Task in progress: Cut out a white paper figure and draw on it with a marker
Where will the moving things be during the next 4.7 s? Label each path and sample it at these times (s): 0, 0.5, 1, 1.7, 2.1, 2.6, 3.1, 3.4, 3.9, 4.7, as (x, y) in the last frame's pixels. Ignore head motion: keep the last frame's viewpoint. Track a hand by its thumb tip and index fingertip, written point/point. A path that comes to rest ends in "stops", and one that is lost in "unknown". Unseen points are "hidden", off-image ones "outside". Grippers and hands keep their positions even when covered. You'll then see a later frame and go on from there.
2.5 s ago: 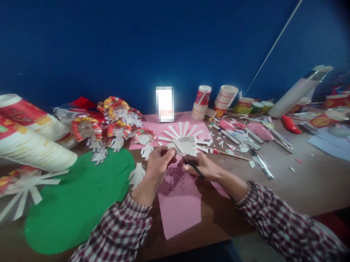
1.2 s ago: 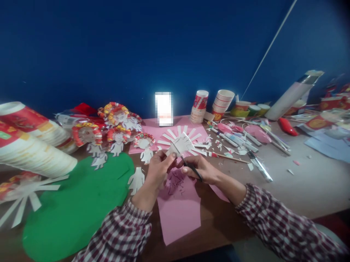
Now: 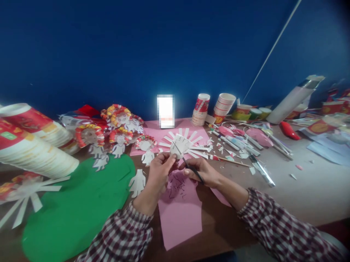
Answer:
white paper figure cutout: (179, 146) (177, 147) (175, 149) (174, 150) stops
right hand: (182, 173)/(180, 173) (182, 172)/(182, 174) (182, 172)/(180, 170) (180, 175)/(181, 170) (181, 173)/(181, 168) (181, 173)/(184, 171) (181, 172)/(183, 167) (181, 172)/(184, 169) (182, 172)/(189, 173) (182, 172)/(189, 172)

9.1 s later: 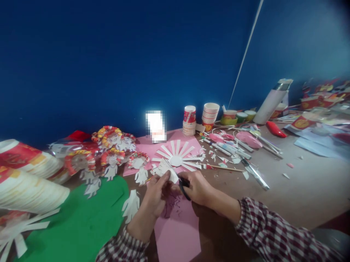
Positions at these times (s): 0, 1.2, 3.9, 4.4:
white paper figure cutout: (166, 171) (162, 171) (175, 176) (167, 174)
black-handled scissors: (179, 180) (180, 174) (188, 167) (186, 167)
left hand: (172, 171)/(162, 178) (166, 170)/(163, 168) unknown
right hand: (175, 188)/(183, 189) (173, 190)/(174, 177) (180, 177)/(180, 166) (176, 177)/(178, 168)

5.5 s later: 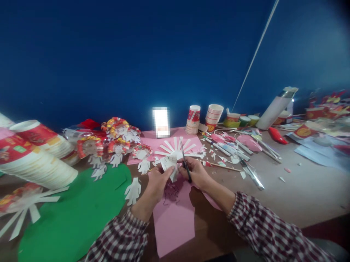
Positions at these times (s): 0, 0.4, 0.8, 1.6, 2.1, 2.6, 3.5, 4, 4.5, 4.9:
white paper figure cutout: (172, 163) (168, 163) (174, 165) (170, 163) (170, 162) (152, 154) (162, 160) (164, 160) stops
black-handled scissors: (185, 162) (185, 161) (191, 159) (187, 161) (188, 161) (178, 167) (177, 171) stops
left hand: (176, 167)/(174, 165) (172, 165)/(171, 165) (177, 170)/(175, 169) (172, 165)/(170, 162) (173, 165)/(172, 162) (158, 158)/(153, 158) (167, 161)/(161, 160) stops
right hand: (177, 170)/(178, 164) (177, 167)/(178, 164) (181, 166)/(182, 159) (178, 169)/(180, 162) (178, 168)/(180, 161) (174, 176)/(173, 175) (172, 181)/(171, 180) stops

